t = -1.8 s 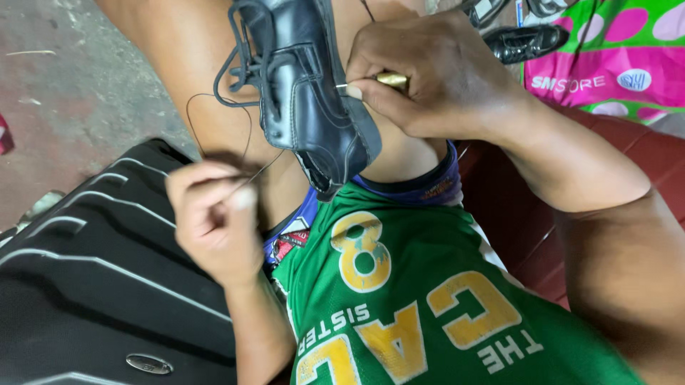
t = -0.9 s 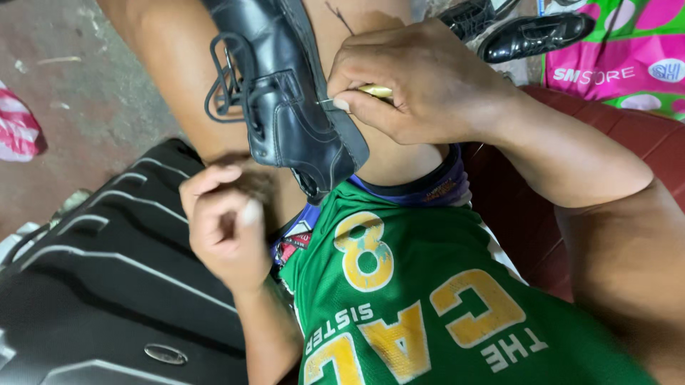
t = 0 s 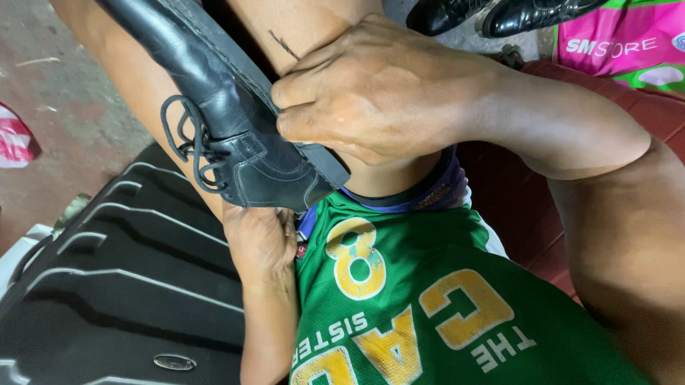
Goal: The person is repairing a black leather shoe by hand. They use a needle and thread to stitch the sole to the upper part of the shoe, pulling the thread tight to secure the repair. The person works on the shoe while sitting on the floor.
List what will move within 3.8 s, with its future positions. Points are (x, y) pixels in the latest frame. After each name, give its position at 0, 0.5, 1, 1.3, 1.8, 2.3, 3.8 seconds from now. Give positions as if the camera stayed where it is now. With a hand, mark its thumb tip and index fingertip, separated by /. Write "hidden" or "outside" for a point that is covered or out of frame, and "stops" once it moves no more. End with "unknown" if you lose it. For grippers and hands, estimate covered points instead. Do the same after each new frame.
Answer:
black leather lace-up shoe: (236, 112) (229, 108) (243, 103) (238, 101) (235, 96) (207, 91) (244, 119)
brass-handled stitching awl: (347, 123) (362, 104) (377, 84) (370, 122) (356, 144) (342, 164) (351, 139)
black stitching thread: (284, 45) (300, 59) (321, 108) (329, 115) (313, 80) (296, 172) (314, 125)
left hand: (270, 173)/(261, 171) (282, 174)/(286, 161) (258, 199)/(261, 182) (305, 192)/(279, 185) (257, 184)/(235, 176) (323, 169)/(260, 91) (232, 191)/(224, 195)
right hand: (326, 141)/(322, 128) (315, 145)/(322, 133) (347, 112)/(394, 80) (349, 144)/(382, 114) (334, 179)/(319, 140) (318, 175)/(319, 157) (314, 165)/(311, 92)

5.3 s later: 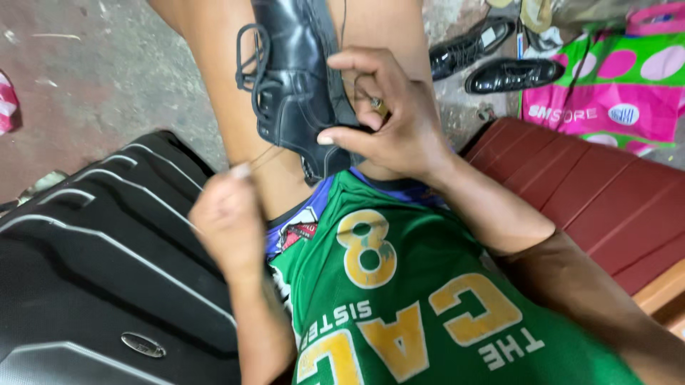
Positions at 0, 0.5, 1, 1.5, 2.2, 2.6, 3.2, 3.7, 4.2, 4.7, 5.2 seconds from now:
black leather lace-up shoe: (300, 75) (292, 66) (283, 83) (279, 82) (283, 76) (285, 63) (288, 66) (273, 73) (280, 70) (298, 62) (288, 76)
brass-handled stitching awl: (378, 107) (363, 101) (389, 84) (394, 108) (427, 80) (348, 118) (398, 68) (384, 95) (344, 95) (348, 95) (353, 96)
black stitching thread: (262, 160) (332, 23) (239, 152) (347, 92) (372, 88) (247, 149) (244, 150) (350, 82) (350, 70) stops
left hand: (242, 177)/(243, 179) (286, 180)/(283, 159) (298, 136)/(306, 119) (285, 150)/(274, 175) (299, 141)/(300, 136) (314, 139)/(308, 135) (328, 139)/(320, 126) (306, 140)/(306, 116) (315, 141)/(315, 122) (329, 134)/(327, 140) (314, 138)/(314, 121)
right hand: (326, 138)/(342, 61) (319, 139)/(332, 56) (371, 107)/(365, 16) (371, 111)/(371, 105) (399, 86)/(412, 89) (319, 114)/(338, 116) (395, 65)/(398, 83) (403, 105)/(382, 79) (372, 138)/(352, 89) (373, 129)/(377, 109) (376, 105)/(356, 87)

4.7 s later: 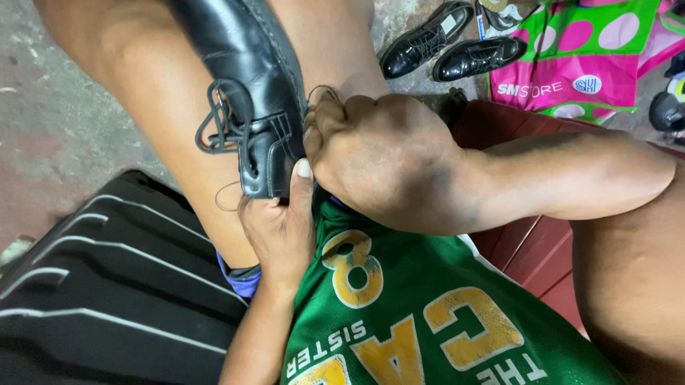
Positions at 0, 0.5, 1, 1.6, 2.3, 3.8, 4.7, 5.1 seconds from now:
black leather lace-up shoe: (257, 91) (248, 107) (236, 105) (298, 113) (318, 105) (246, 113) (274, 89) (263, 102)
brass-handled stitching awl: (315, 128) (320, 125) (310, 122) (380, 112) (404, 114) (334, 121) (364, 152) (345, 151)
black stitching thread: (321, 89) (317, 88) (272, 147) (226, 207) (289, 199) (316, 105) (346, 110) (333, 129)
left hand: (302, 163)/(302, 167) (287, 169)/(285, 149) (290, 166)/(289, 150) (127, 255)/(156, 256) (270, 253)/(285, 248) (274, 172)/(278, 167) (330, 141)/(329, 139) (317, 176)/(293, 156)
right hand: (347, 155)/(349, 133) (347, 131)/(323, 115) (323, 129)/(320, 112) (350, 113)/(355, 112) (374, 117)/(374, 112) (324, 142)/(368, 110) (363, 171)/(363, 140) (352, 163)/(356, 150)

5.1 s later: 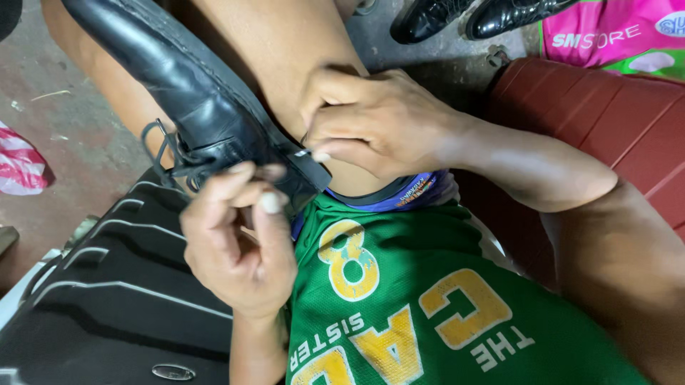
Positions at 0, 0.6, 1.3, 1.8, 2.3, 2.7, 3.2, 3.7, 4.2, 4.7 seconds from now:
black leather lace-up shoe: (209, 112) (192, 101) (201, 98) (218, 121) (221, 107) (224, 105) (219, 120) (204, 136) (220, 124) (221, 113)
brass-handled stitching awl: (308, 151) (298, 173) (413, 80) (372, 130) (318, 138) (320, 132) (302, 146) (280, 161) (329, 159) (316, 160)
black stitching thread: (288, 131) (268, 165) (340, 174) (313, 135) (257, 183) (227, 209) (248, 191) (284, 162) (307, 154) hidden
left hand: (271, 181)/(242, 164) (325, 166)/(228, 114) (344, 169)/(227, 102) (235, 234)/(234, 220) (239, 190)/(249, 207) (197, 231)/(193, 224) (258, 182)/(261, 165) (242, 179)/(230, 156) (249, 176)/(244, 172) (268, 175)/(260, 156)
right hand: (316, 163)/(319, 150) (303, 170)/(304, 154) (392, 75)/(391, 57) (367, 147)/(344, 103) (283, 186)/(264, 94) (285, 181)/(270, 89) (342, 129)/(304, 70) (285, 143)/(268, 138) (331, 157)/(315, 139) (270, 172)/(293, 173)

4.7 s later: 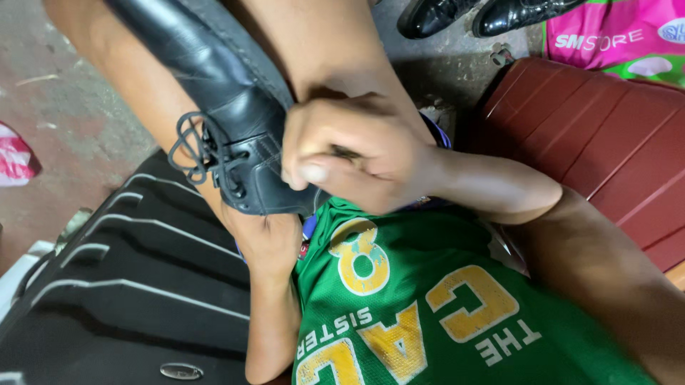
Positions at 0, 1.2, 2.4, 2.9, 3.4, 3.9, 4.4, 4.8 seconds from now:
black leather lace-up shoe: (236, 107) (214, 122) (246, 110) (237, 112) (244, 111) (284, 112) (268, 124) (266, 109)
brass-handled stitching awl: (342, 155) (333, 140) (306, 134) (313, 138) (302, 140) (371, 109) (355, 121) hidden
black stitching thread: hidden (272, 109) hidden hidden hidden (229, 196) (212, 219) (211, 194)
left hand: (281, 171)/(273, 152) (263, 176)/(228, 140) (285, 163)/(269, 137) (278, 165)/(221, 138) (285, 195)/(270, 171) (219, 216)/(183, 205) (290, 251)/(287, 254) (277, 180)/(277, 175)
right hand: (298, 166)/(317, 168) (363, 141)/(335, 128) (342, 161)/(313, 128) (341, 145)/(320, 132) (309, 148)/(312, 132) (342, 119)/(339, 112) (329, 136)/(332, 128) (330, 144)/(334, 132)

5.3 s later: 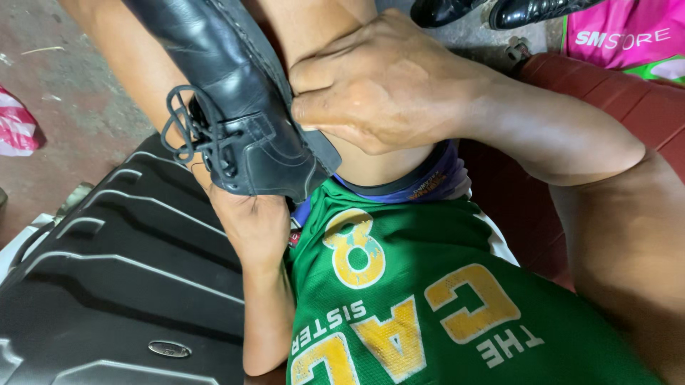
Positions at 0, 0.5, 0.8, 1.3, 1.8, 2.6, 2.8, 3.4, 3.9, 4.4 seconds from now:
black leather lace-up shoe: (241, 96) (226, 91) (238, 88) (234, 90) (222, 74) (199, 108) (203, 104) (204, 67) (200, 80) (220, 80)
brass-handled stitching awl: hidden hidden (301, 113) (315, 130) (331, 149) (301, 133) (340, 127) (375, 114) (336, 134) (359, 127)
black stitching thread: (198, 166) (190, 164) (182, 177) (311, 109) (314, 128) (188, 166) (183, 167) (236, 138) (227, 142) (314, 171)
left hand: (273, 150)/(272, 133) (263, 154)/(268, 144) (263, 157)/(267, 146) (238, 193)/(235, 188) (298, 141)/(293, 140) (188, 177)/(145, 152) (186, 178)/(144, 148) (240, 154)/(205, 112) (232, 157)/(195, 117) (323, 165)/(224, 110)
right hand: (328, 122)/(319, 116) (306, 138)/(313, 121) (303, 135)/(347, 102) (355, 107)/(402, 79) (337, 165)/(346, 120) (277, 131)/(280, 122) (305, 140)/(306, 132) (322, 122)/(310, 83) (290, 133)/(290, 124) (304, 135)/(302, 126)

